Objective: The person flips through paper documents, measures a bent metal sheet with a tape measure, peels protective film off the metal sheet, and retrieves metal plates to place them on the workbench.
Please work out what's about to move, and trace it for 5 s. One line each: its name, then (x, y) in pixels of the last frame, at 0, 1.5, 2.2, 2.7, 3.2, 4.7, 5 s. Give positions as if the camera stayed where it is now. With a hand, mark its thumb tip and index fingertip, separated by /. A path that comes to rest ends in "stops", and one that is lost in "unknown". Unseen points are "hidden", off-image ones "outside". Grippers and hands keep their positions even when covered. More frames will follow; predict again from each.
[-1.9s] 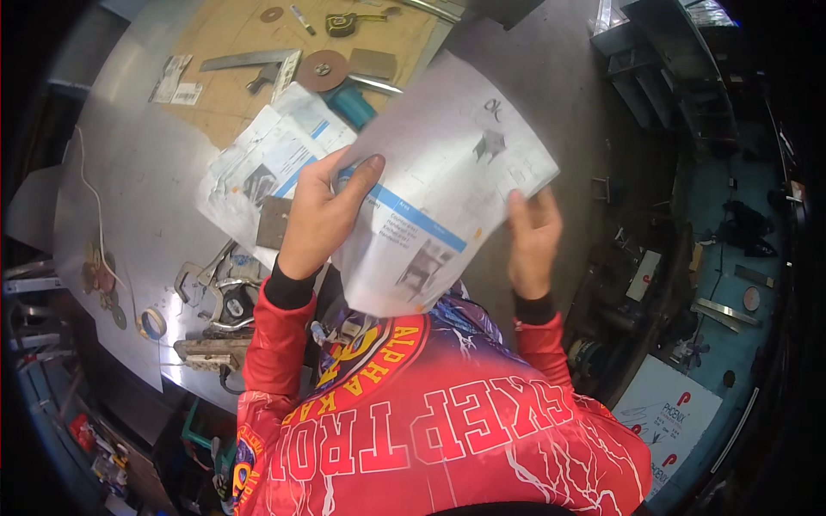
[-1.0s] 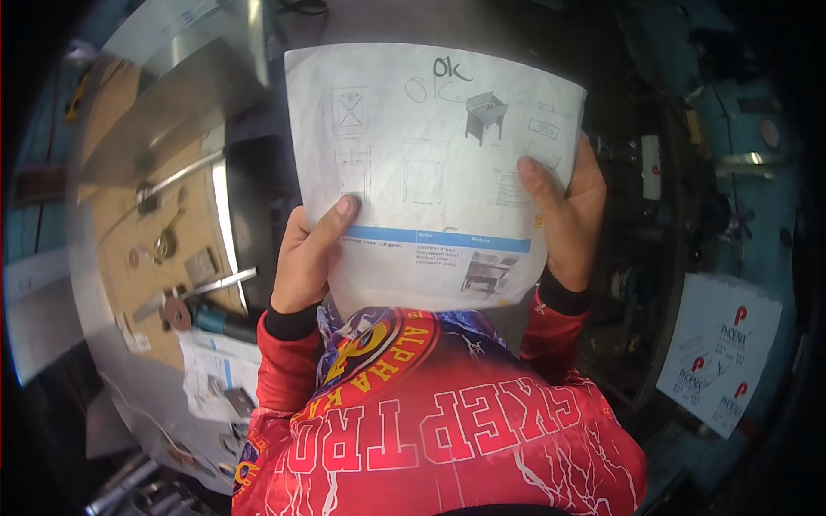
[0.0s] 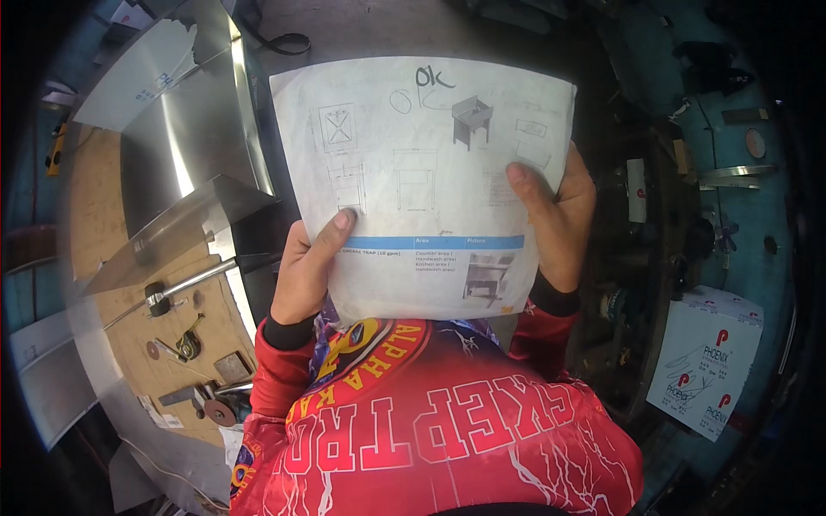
printed drawing sheet marked OK: (423, 188) (303, 190) (328, 174) (345, 195) (340, 213) (295, 255) (282, 261)
left hand: (341, 211)/(369, 207) (251, 241)/(269, 231) (272, 224)/(292, 232) (285, 246)/(304, 251) (286, 268)/(308, 275) (282, 370)/(246, 360) (288, 349)/(238, 340)
right hand: (511, 165)/(521, 141) (388, 178)/(380, 169) (422, 155)/(412, 147) (433, 171)/(423, 163) (402, 190)/(389, 180) (329, 201)/(324, 189) (313, 203)/(307, 194)

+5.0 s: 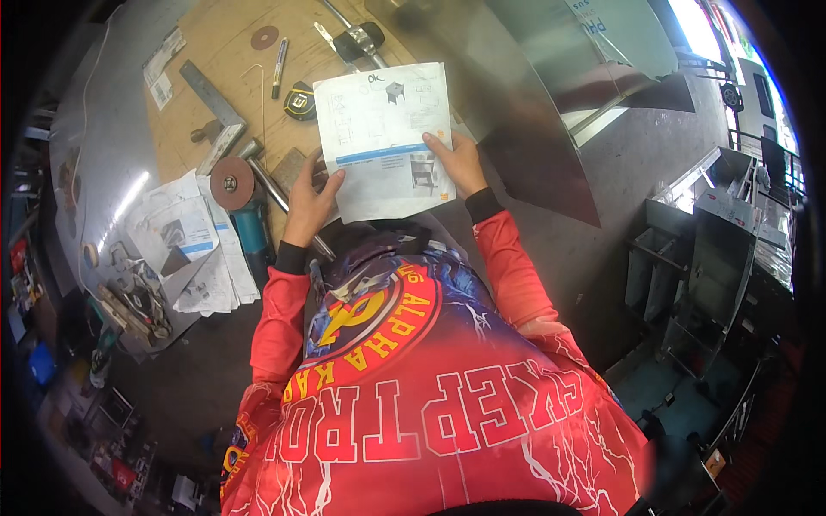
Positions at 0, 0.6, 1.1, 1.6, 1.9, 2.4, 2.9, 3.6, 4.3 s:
printed drawing sheet marked OK: (387, 142) (376, 146) (370, 149) (366, 148) (368, 148) (364, 146) (370, 153) stops
left hand: (342, 173)/(323, 149) (327, 172)/(319, 159) (320, 179)/(312, 169) (316, 171)/(311, 165) (315, 173)/(310, 167) (313, 172)/(310, 167) (316, 180)/(315, 175) (317, 184)/(315, 179) (316, 179)/(312, 169)

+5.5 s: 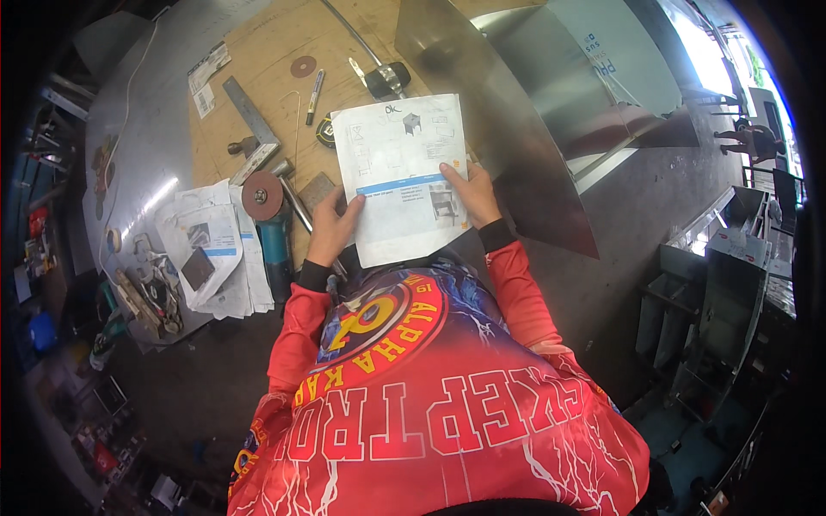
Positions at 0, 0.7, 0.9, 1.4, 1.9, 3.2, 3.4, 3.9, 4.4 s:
printed drawing sheet marked OK: (404, 179) (404, 181) (406, 179) (402, 177) (404, 176) (374, 216) (348, 231) (279, 268) (368, 194)
left hand: (359, 199)/(355, 190) (361, 201)/(356, 192) (361, 201)/(357, 194) (359, 197)/(356, 195) (359, 198)/(355, 196) (335, 239)/(329, 233) (306, 250)/(307, 242) (255, 295)/(257, 282) (272, 272)/(267, 257)
right hand: (443, 167)/(441, 166) (443, 170)/(441, 169) (443, 168)/(441, 167) (451, 160)/(442, 164) (451, 159)/(442, 165) (414, 197)/(410, 198) (389, 214)/(389, 213) (313, 256)/(319, 250) (395, 186)/(396, 183)

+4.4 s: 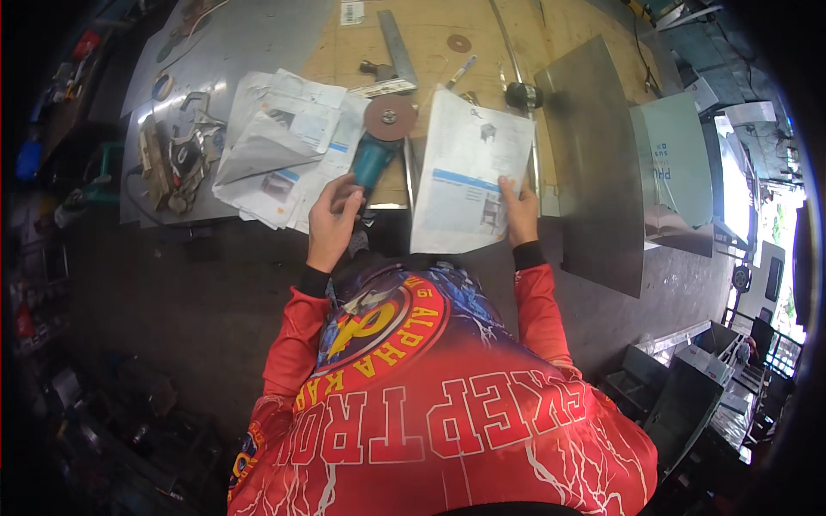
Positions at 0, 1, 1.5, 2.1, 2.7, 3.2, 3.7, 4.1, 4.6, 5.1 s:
printed drawing sheet marked OK: (471, 173) (496, 176) (522, 192) (501, 143) (498, 151) (496, 155) (496, 161) (486, 149) stops
black and yellow tape measure: (469, 104) (469, 104) (392, 111) (292, 134) (302, 161) stops
black mallet with steel handle: (528, 114) (528, 114) (528, 114) (528, 114) (528, 114) (528, 114) (528, 114) (528, 114) (548, 124) (490, 153)
left hand: (360, 194)/(355, 178) (446, 173)/(440, 153) (470, 122)/(478, 111) (304, 138)/(289, 119) (473, 179)/(483, 156) (486, 175)/(476, 147) (462, 172)/(479, 143) (471, 189)/(477, 154) (472, 187)/(476, 151) (457, 176)/(457, 150)
right hand: (502, 178)/(498, 177) (522, 180)/(520, 181) (547, 203)/(545, 205) (512, 145)/(516, 147) (508, 155)/(516, 146) (495, 177)/(506, 150) (465, 181)/(470, 155) (527, 181)/(541, 165) (537, 179)/(544, 180) (507, 206)/(517, 189)

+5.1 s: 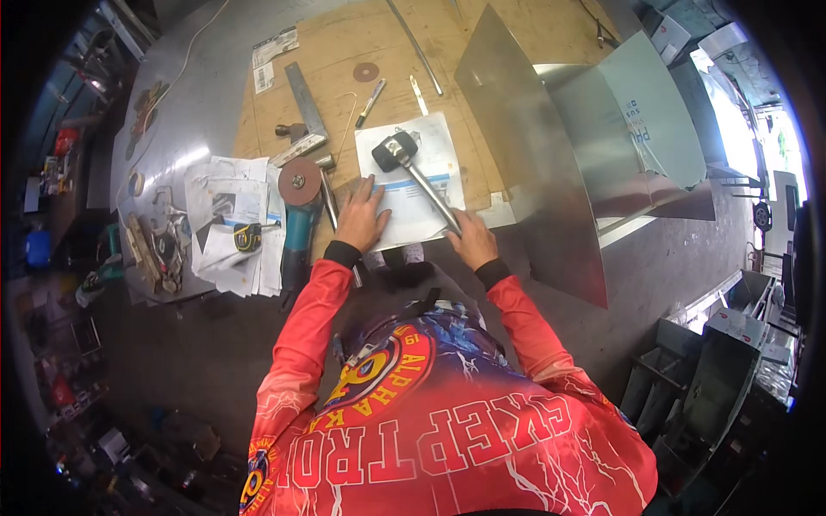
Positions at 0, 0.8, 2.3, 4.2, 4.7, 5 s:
black mallet with steel handle: (418, 178) (549, 321) stops
left hand: (389, 213)/(383, 186) outside outside outside outside outside
right hand: (449, 229)/(457, 208) outside outside unknown

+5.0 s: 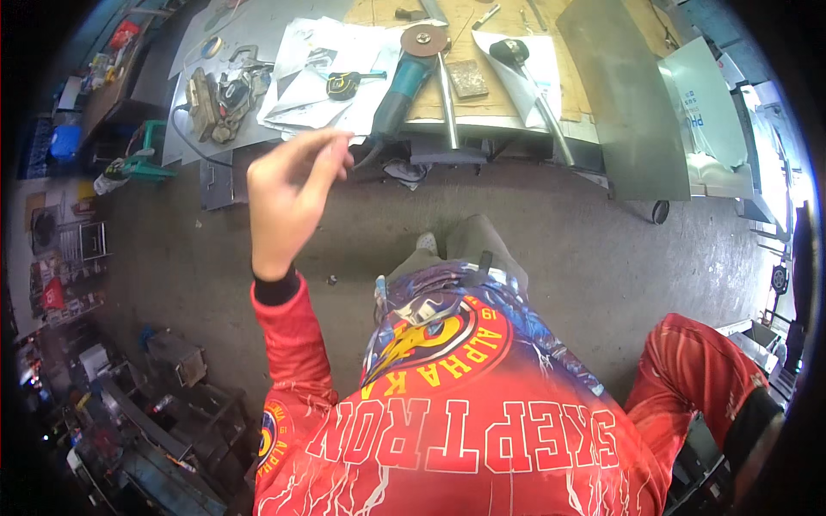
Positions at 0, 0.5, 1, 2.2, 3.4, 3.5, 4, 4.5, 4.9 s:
black and yellow tape measure: (342, 85) (337, 108) (340, 99) (635, 428) (643, 284) (644, 279) (644, 281) (640, 321) (641, 312)
left hand: (338, 147)/(345, 138) (338, 114)/(336, 94) (346, 109)/(346, 85) (744, 89)/(738, 96) (623, 65)/(624, 62) (637, 106)/(636, 103) (628, 211)/(626, 210) (687, 69)/(679, 61) (621, 29)/(608, 19)

